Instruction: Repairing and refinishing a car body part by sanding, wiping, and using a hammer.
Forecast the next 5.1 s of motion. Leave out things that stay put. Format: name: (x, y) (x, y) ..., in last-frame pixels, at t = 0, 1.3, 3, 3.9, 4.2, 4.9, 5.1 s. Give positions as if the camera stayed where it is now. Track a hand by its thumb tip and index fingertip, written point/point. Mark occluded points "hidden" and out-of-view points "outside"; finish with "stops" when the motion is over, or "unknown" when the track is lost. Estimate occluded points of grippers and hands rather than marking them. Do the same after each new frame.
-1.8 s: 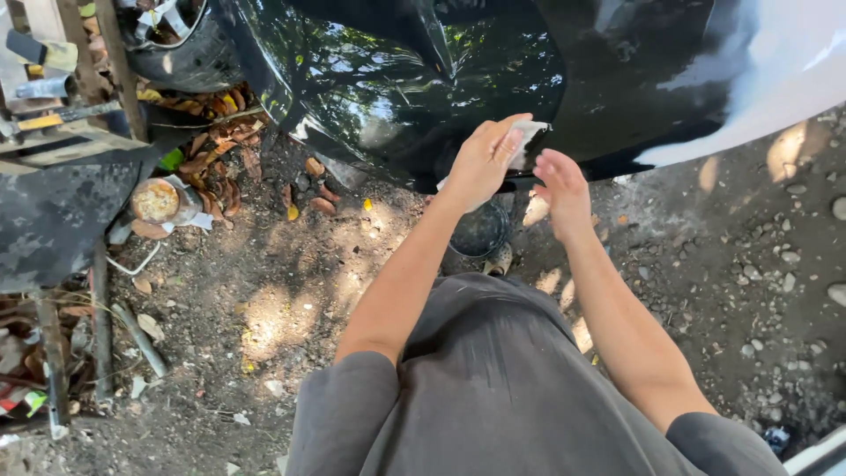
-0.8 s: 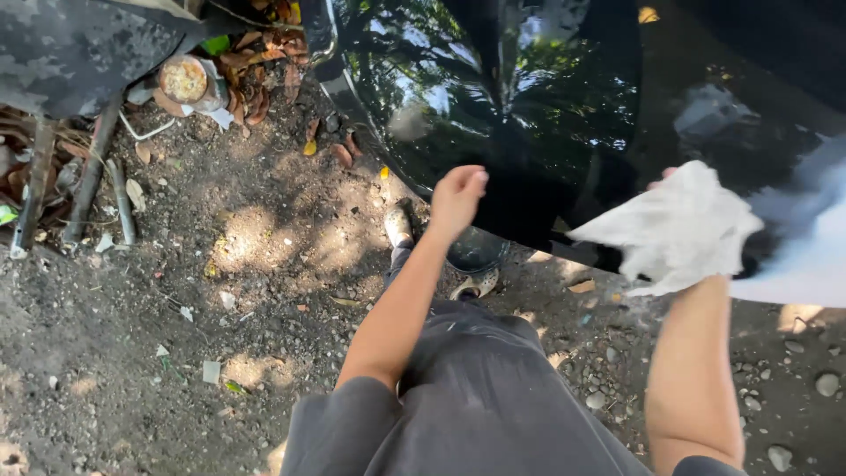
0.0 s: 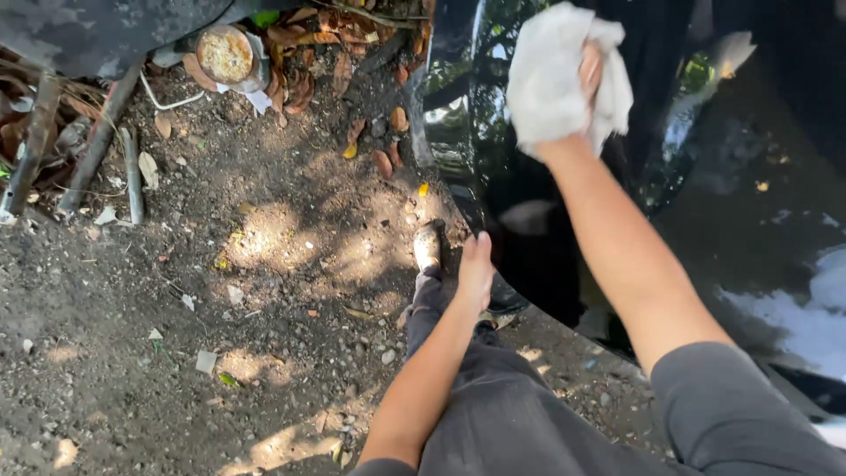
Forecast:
white wiping cloth: (566, 77) (694, 347) hidden (541, 327) (610, 363) (696, 414) (609, 384)
left hand: (484, 236)/(486, 236) (480, 230)/(487, 235) (467, 239)/(489, 244) (491, 305)/(498, 303) (534, 326)/(533, 321) (676, 426)/(680, 416) (608, 376)/(600, 360)
right hand: (561, 67)/(546, 47) (651, 336)/(656, 309) unknown

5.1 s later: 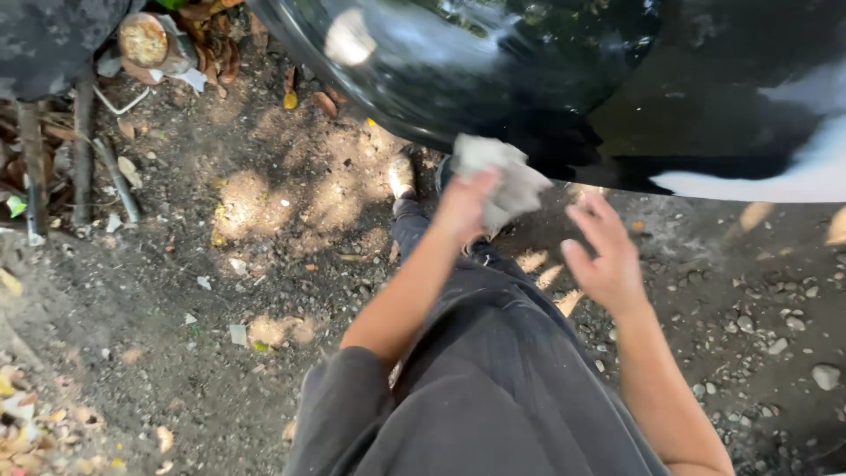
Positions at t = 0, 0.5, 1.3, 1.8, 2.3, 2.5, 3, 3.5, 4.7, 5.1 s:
white wiping cloth: (502, 181) (313, 45) (716, 126) outside outside (765, 84) (551, 124) (501, 202) (455, 280) (481, 230)
left hand: (491, 167)/(492, 162) (375, 57)/(338, 35) (655, 151)/(686, 140) outside (643, 57)/outside (742, 144)/(782, 121) (511, 165)/(525, 153) (491, 217)/(500, 190) (471, 275)/(481, 265) (475, 231)/(471, 218)
right hand: (568, 246)/(571, 212) (544, 245)/(543, 224) (587, 298)/(594, 284) (562, 250)/(566, 232) (572, 267)/(577, 249) (592, 279)/(600, 263) (583, 270)/(588, 251) (493, 215)/(504, 166) (463, 264)/(448, 239) (493, 227)/(498, 205)

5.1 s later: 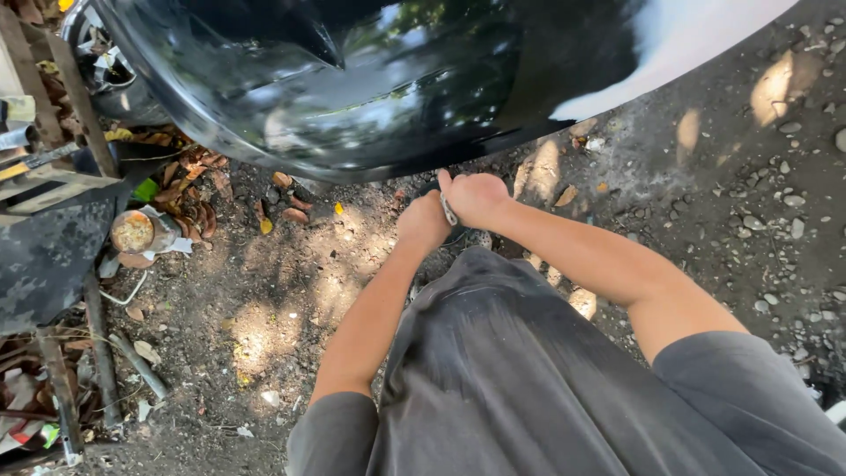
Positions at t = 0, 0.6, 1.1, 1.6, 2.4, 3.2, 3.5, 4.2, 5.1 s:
white wiping cloth: (449, 210) (425, 214) (536, 228) (670, 245) (793, 213) (615, 140) (555, 142) (524, 168) (459, 134)
left hand: (446, 215)/(438, 207) (440, 240)/(434, 230) (502, 278)/(499, 260) (648, 244)/(646, 234) (784, 250)/(777, 189) (626, 148)/(603, 120) (526, 170)/(520, 154) (539, 165)/(525, 153) (490, 131)/(475, 126)
right hand: (455, 200)/(451, 182) (454, 256)/(439, 200) (502, 265)/(491, 236) (654, 258)/(668, 218) (787, 229)/(774, 217) (616, 152)/(604, 144) (551, 165)/(546, 148) (548, 187)/(513, 129) (622, 146)/(609, 134)

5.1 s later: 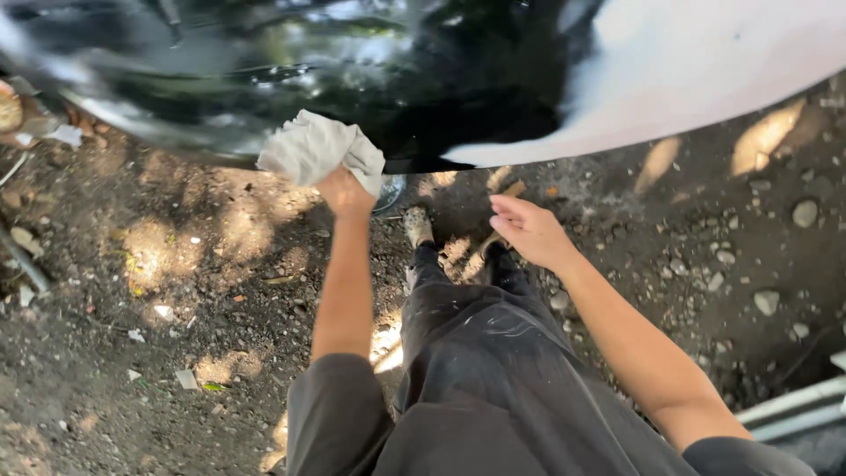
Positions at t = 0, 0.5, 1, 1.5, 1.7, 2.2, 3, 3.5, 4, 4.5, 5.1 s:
white wiping cloth: (321, 149) (500, 140) (637, 107) (841, 9) outside outside outside (705, 97) outside outside outside
left hand: (364, 153)/(345, 144) (531, 159)/(530, 125) (634, 140)/(657, 109) (824, 62)/outside outside outside outside (742, 79)/(726, 56) outside unknown
right hand: (493, 224)/(493, 200) (597, 225)/(593, 214) (678, 197)/(666, 187) (780, 138)/(765, 131) outside/(827, 112) outside outside outside outside outside outside

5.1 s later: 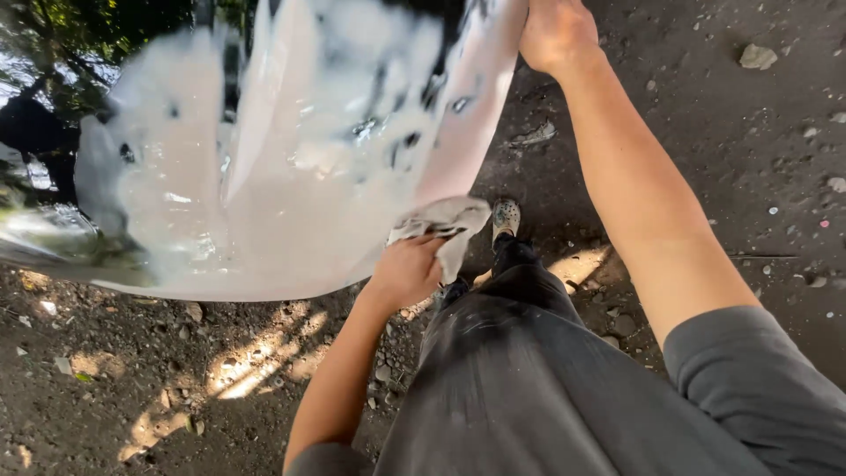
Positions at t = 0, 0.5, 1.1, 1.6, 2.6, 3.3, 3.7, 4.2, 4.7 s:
white wiping cloth: (443, 229) (388, 292) (332, 303) (220, 280) (9, 168) (52, 127) (76, 109) outside outside
left hand: (436, 262)/(441, 246) (383, 314)/(387, 304) (329, 319)/(332, 292) (239, 324)/(213, 282) (87, 369)/(93, 357) (9, 331)/(19, 311) (17, 332)/(25, 315) outside outside
right hand: (536, 34)/outside (513, 140)/(521, 65) (423, 259)/(422, 232) (257, 255)/(246, 256) (7, 198)/(7, 164) (72, 163)/(75, 157) (59, 110)/(76, 91) outside outside

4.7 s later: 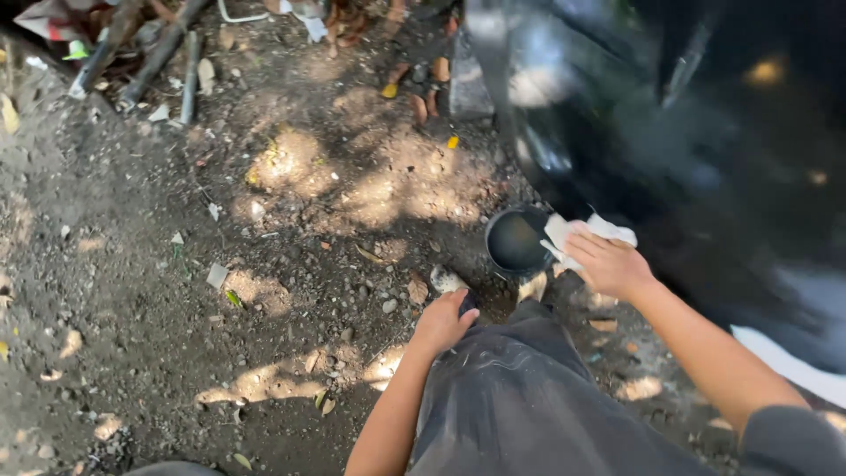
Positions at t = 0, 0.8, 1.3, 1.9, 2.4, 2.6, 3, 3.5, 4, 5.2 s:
white wiping cloth: (584, 239) (678, 16) outside outside outside outside (411, 79) (580, 125) outside hidden
hammer with yellow and black handle: hidden hidden hidden outside outside outside (422, 255) (485, 435) outside outside
left hand: (475, 311)/(463, 289) (412, 172)/(407, 163) (390, 31)/(391, 34) outside outside outside (396, 69)/(406, 72) (618, 167)/(621, 138) outside outside
right hand: (577, 267)/(567, 240) outside unknown

